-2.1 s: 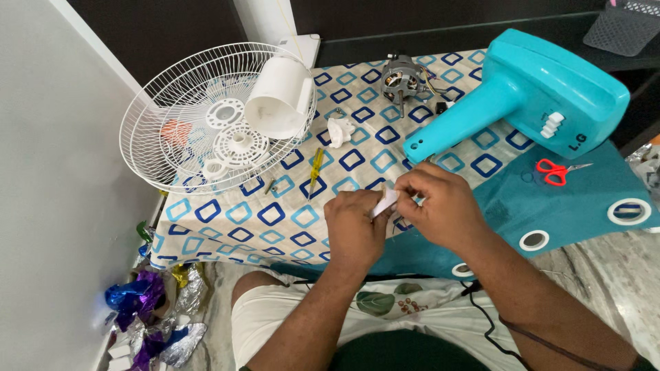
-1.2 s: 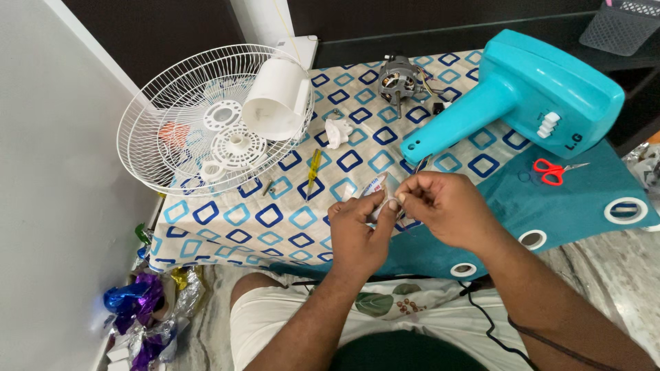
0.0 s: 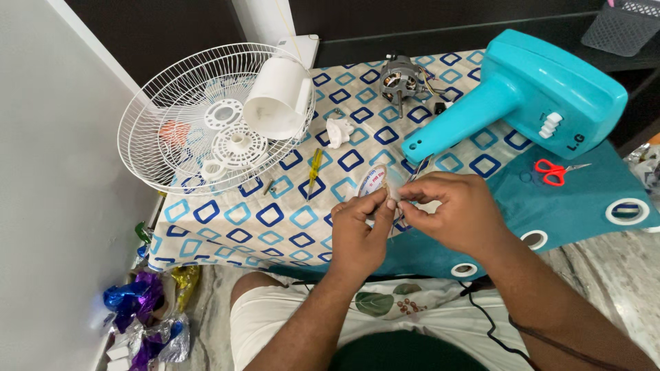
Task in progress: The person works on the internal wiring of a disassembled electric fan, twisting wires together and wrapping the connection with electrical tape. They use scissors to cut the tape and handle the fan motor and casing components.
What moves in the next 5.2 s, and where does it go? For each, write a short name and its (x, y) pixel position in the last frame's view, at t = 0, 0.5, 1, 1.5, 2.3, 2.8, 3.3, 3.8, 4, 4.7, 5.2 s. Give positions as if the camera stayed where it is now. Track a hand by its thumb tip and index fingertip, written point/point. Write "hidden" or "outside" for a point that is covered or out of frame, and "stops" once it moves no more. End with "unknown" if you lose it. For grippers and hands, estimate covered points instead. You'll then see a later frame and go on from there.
white tape roll: (376, 188) (374, 188) (371, 188) (372, 186) (375, 190) (381, 195) (382, 203) stops
left hand: (393, 203)/(393, 193) (397, 207)/(393, 201) (392, 209)/(385, 203) (391, 205)/(391, 201) (398, 207)/(392, 201) (395, 206)/(379, 198) (399, 205)/(396, 203) (389, 203)/(386, 201) (391, 200)/(391, 195) (394, 207)/(389, 208) (392, 209)/(387, 206)
right hand: (402, 206)/(402, 189) (398, 208)/(407, 201) (395, 211)/(401, 205) (422, 187)/(424, 179) (400, 204)/(410, 198) (399, 210)/(410, 206) (397, 208)/(407, 205) (407, 197)/(412, 194) (401, 202)/(403, 191) (395, 206)/(407, 203) (406, 201)/(418, 194)

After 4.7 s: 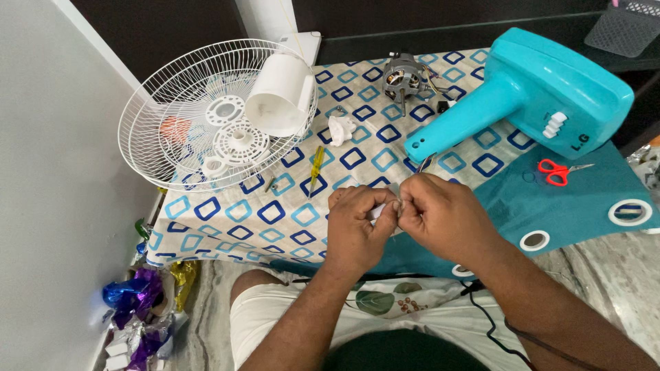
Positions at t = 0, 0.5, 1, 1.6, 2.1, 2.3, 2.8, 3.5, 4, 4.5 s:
white tape roll: (384, 205) (385, 203) (377, 199) (397, 205) (391, 205) (388, 205) (387, 205) (385, 206) (385, 212) (402, 235)
bundle of thin fan wires: (422, 168) (423, 164) (409, 190) (426, 176) stops
left hand: (398, 206)/(392, 207) (396, 207)/(391, 205) (383, 204)/(378, 200) (398, 219)/(393, 217) (404, 202)/(409, 211) (399, 198)/(400, 212) (397, 201)/(396, 207) (399, 200)/(391, 192) (405, 205)/(400, 194) (405, 209)/(410, 204)
right hand: (399, 205)/(410, 201) (409, 200)/(422, 192) (417, 187)/(417, 171) (454, 154)/(445, 162) (423, 182)/(415, 179) (429, 184)/(406, 180) (402, 215)/(397, 191) (422, 200)/(408, 190) (413, 205)/(408, 186) (416, 196)/(407, 191)

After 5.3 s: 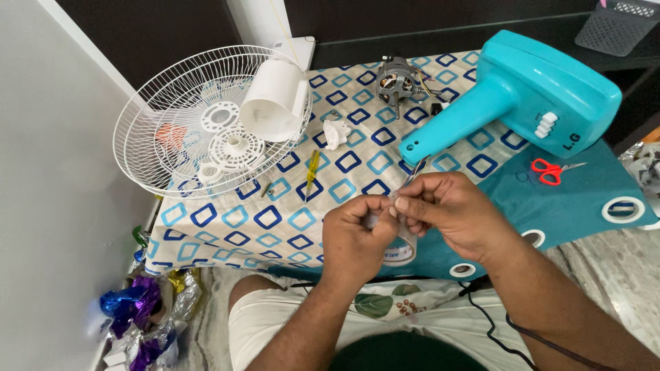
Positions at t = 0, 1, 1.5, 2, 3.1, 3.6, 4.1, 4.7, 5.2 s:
right hand: (402, 202)/(396, 203) (408, 200)/(403, 202) (410, 200)/(403, 200) (409, 201)/(404, 201) (412, 201)/(406, 204) (401, 209)/(404, 213) (411, 204)/(412, 208) (410, 205)/(411, 209) (404, 210)/(415, 212)

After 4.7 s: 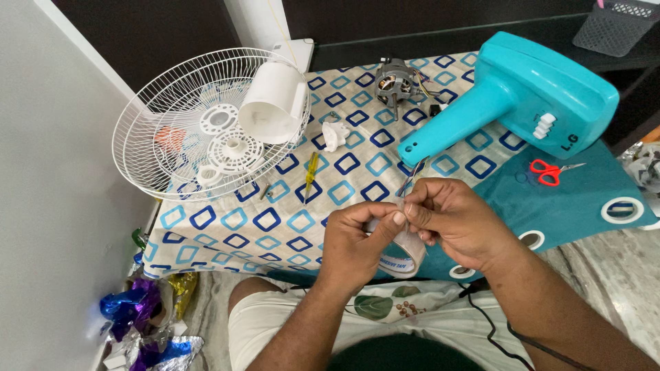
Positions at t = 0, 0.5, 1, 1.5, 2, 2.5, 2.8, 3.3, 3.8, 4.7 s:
white tape roll: (399, 253) (399, 253) (401, 251) (402, 247) (397, 240) (395, 240) (383, 224) (393, 216) (373, 204) (377, 206)
left hand: (401, 217)/(406, 217) (398, 215)/(397, 219) (396, 214)/(396, 222) (389, 216)/(398, 218) (396, 216)/(395, 213) (388, 209)/(392, 209) (390, 209)/(388, 205) (378, 199)/(390, 210) (383, 203)/(385, 202) (388, 206)/(386, 205)
right hand: (409, 207)/(410, 210) (403, 211)/(414, 214) (400, 208)/(405, 212) (407, 202)/(409, 206) (406, 205)/(411, 210) (401, 209)/(397, 191) (401, 212)/(400, 172) (402, 207)/(397, 197) (399, 207)/(389, 204) (401, 208)/(390, 209)

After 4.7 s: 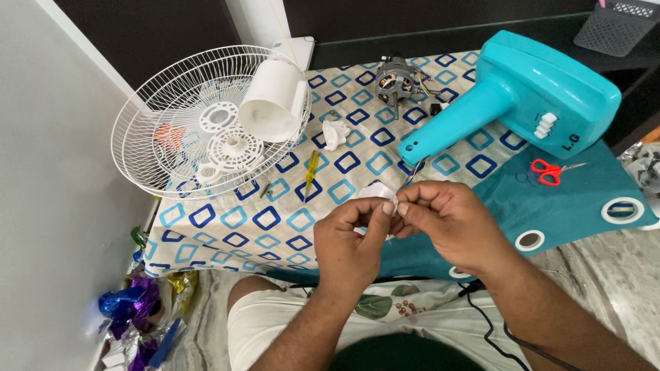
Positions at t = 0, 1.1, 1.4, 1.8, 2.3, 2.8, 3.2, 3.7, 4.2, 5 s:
white tape roll: (378, 206) (399, 226) (403, 232) (404, 235) (390, 223) (380, 207) (391, 223) (398, 229) (392, 223) (393, 225)
left hand: (389, 206)/(388, 205) (389, 209)/(382, 214) (387, 207)/(383, 215) (392, 210)/(386, 216) (383, 205)/(382, 211) (390, 209)/(384, 211) (395, 212)/(384, 219) stops
right hand: (402, 208)/(391, 209) (399, 214)/(393, 211) (400, 214)/(392, 209) (400, 217)/(400, 217) (402, 217)/(397, 218) (400, 215)/(395, 212) (397, 217)/(402, 218) stops

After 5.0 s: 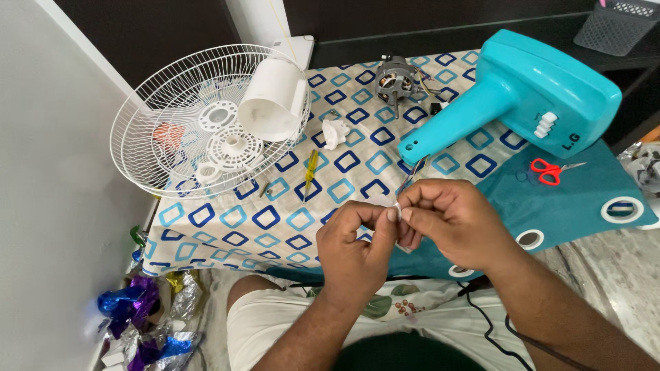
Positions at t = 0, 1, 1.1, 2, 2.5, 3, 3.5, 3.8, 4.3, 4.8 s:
white tape roll: (393, 224) (406, 222) (405, 221) (389, 203) (387, 206) (375, 198) (372, 206) (376, 230) (377, 230) (387, 228)
left hand: (392, 212)/(383, 220) (392, 208)/(394, 210) (396, 210)/(394, 209) (394, 214)/(394, 207) (390, 221)/(391, 222) (380, 205)/(382, 209) (390, 210)/(385, 212) (395, 217)/(387, 217) (397, 215)/(390, 214) (395, 219)/(382, 201)
right hand: (408, 212)/(398, 217) (406, 207)/(397, 195) (406, 204)/(399, 201) (401, 209)/(409, 203) (400, 216)/(406, 211) (393, 211)/(394, 198) (397, 212)/(393, 213) (400, 216)/(398, 215) (402, 214)/(399, 218) (403, 211)/(400, 225)

